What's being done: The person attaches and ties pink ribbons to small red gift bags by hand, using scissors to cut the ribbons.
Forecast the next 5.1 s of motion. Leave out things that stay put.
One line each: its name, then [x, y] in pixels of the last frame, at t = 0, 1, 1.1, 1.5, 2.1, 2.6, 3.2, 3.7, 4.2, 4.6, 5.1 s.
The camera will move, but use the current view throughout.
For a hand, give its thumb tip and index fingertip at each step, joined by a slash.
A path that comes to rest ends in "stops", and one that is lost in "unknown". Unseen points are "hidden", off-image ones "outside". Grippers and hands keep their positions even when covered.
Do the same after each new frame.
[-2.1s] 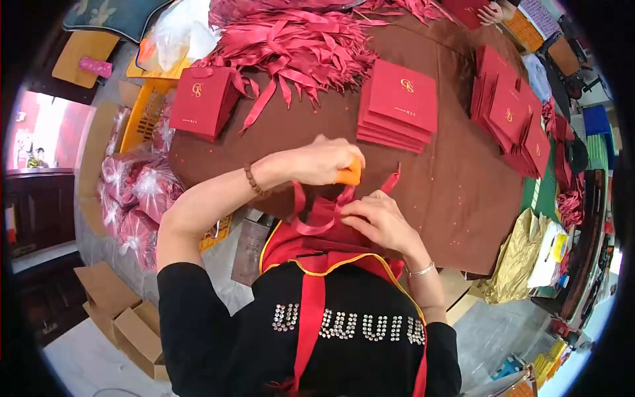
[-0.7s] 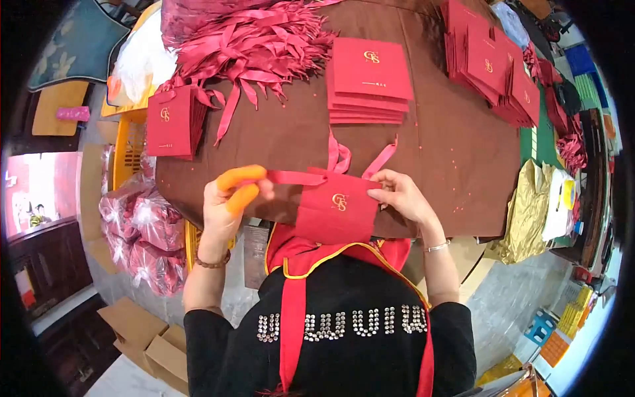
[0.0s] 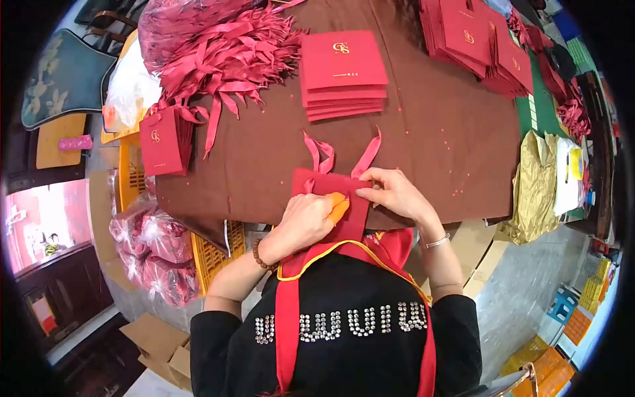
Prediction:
red gift bag with gold logo: [331, 200] [332, 201] [331, 201] [330, 202] [326, 203] [330, 215] [322, 214] [318, 210] [318, 208] [326, 199] [300, 154]
pink satin ribbon: [310, 187] [312, 183] [311, 182] [304, 188] [304, 188] [301, 203] [298, 222] [311, 227] [324, 145] [318, 164] [336, 129]
left hand: [342, 212]/[335, 201] [342, 198]/[338, 194] [341, 198]/[337, 194] [344, 202]/[340, 200] [342, 199]/[338, 196] [336, 209]/[333, 189] [334, 191]/[333, 194] [333, 170]/[334, 175] [317, 106]/[319, 114] [290, 104]/[298, 85] [282, 184]/[306, 182]
right hand: [361, 192]/[361, 185] [360, 193]/[361, 182] [361, 194]/[360, 183] [360, 193]/[358, 185] [358, 198]/[356, 189] [349, 211]/[351, 198] [343, 205]/[352, 195] [342, 210]/[344, 201] [336, 215]/[336, 197] [347, 205]/[353, 187] [331, 177]/[339, 144]

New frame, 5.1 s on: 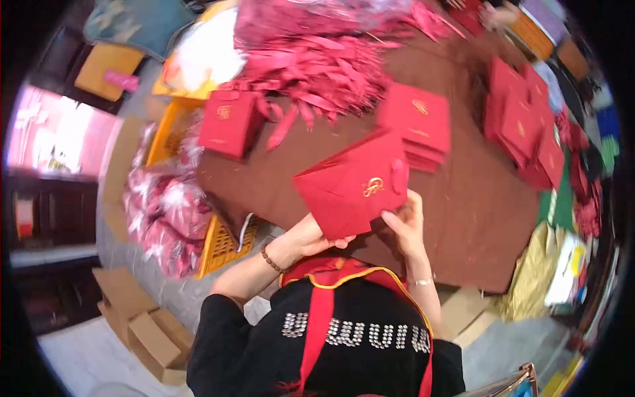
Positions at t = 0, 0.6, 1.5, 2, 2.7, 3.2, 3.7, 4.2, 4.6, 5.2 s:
red gift bag with gold logo: [355, 185] [255, 136] [231, 113] [226, 119] stops
pink satin ribbon: [398, 176] [273, 94] [225, 88] [234, 94] stops
red gift bag with gold logo: [417, 116] [417, 116] [417, 116] [418, 134] [384, 217] [375, 238] [377, 240] stops
pink satin ribbon: hidden hidden hidden hidden [294, 111] [339, 164] [332, 156] [324, 152] [315, 168] [320, 178]
left hand: [340, 207]/[359, 212] [223, 141]/[220, 121] [215, 97]/[211, 86] [384, 150]/[377, 127] [290, 130]/[293, 118] [350, 209]/[363, 203] [317, 178]/[328, 163] [314, 200]/[326, 196] [350, 208]/[360, 202] [368, 221]/[370, 215]
right hand: [382, 215]/[398, 190] [360, 210]/[363, 185] [449, 148]/[459, 135] [448, 165]/[477, 148] [383, 210]/[390, 181] [384, 227]/[395, 204] [384, 226]/[388, 210] [388, 223]/[395, 211] [389, 226]/[395, 222] [393, 221]/[386, 216]

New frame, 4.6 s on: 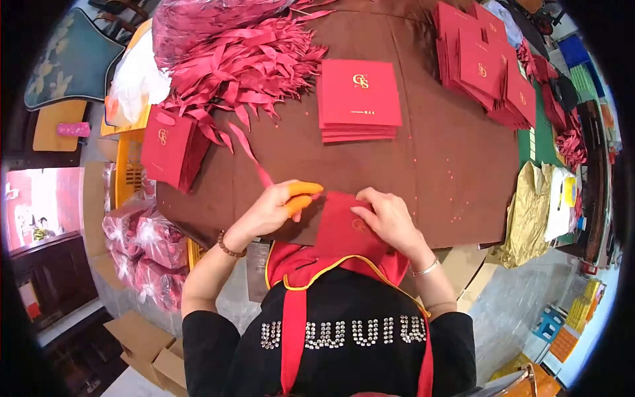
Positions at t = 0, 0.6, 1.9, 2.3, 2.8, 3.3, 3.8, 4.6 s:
red gift bag with gold logo: [350, 226] [351, 227] [349, 237] [338, 237] [328, 240] [318, 242] [319, 249] [330, 240]
pink satin ribbon: [260, 171] [270, 179] [272, 164] [260, 153] [271, 160] [262, 153] [262, 161] [272, 172]
left hand: [308, 202]/[318, 193] [333, 210]/[334, 203] [335, 217]/[334, 212] [331, 216]/[327, 207] [323, 203]/[330, 197] [311, 216]/[323, 217] [322, 224]/[327, 225] [326, 212]/[329, 212]
right hand: [356, 210]/[362, 203] [360, 202]/[352, 198] [350, 214]/[344, 200] [342, 216]/[336, 203] [320, 231]/[327, 221] [311, 232]/[322, 226] [318, 236]/[325, 227] [330, 222]/[335, 216]

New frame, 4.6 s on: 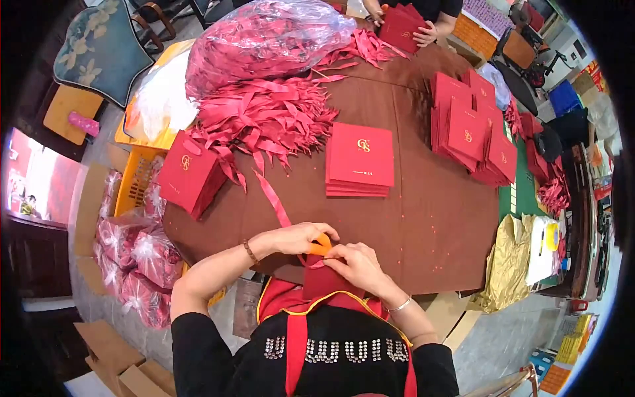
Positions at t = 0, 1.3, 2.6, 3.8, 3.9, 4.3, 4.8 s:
red gift bag with gold logo: [325, 278] [333, 271] [321, 269] [320, 266] [321, 266] [321, 260] [326, 267]
pink satin ribbon: [282, 214] [310, 263] [281, 229] [301, 245] [301, 245] [310, 236] [319, 243]
left hand: [324, 254]/[327, 254] [301, 205]/[298, 200] [222, 189]/[223, 166] [325, 262]/[330, 254] [325, 262]/[332, 254] [334, 261]/[340, 254] [336, 259]/[349, 248]
right hand: [327, 263]/[332, 258] [350, 250]/[350, 239] [342, 260]/[344, 255] [343, 260]/[343, 256] [343, 260]/[343, 256] [347, 260]/[348, 255] [341, 259]/[340, 254]

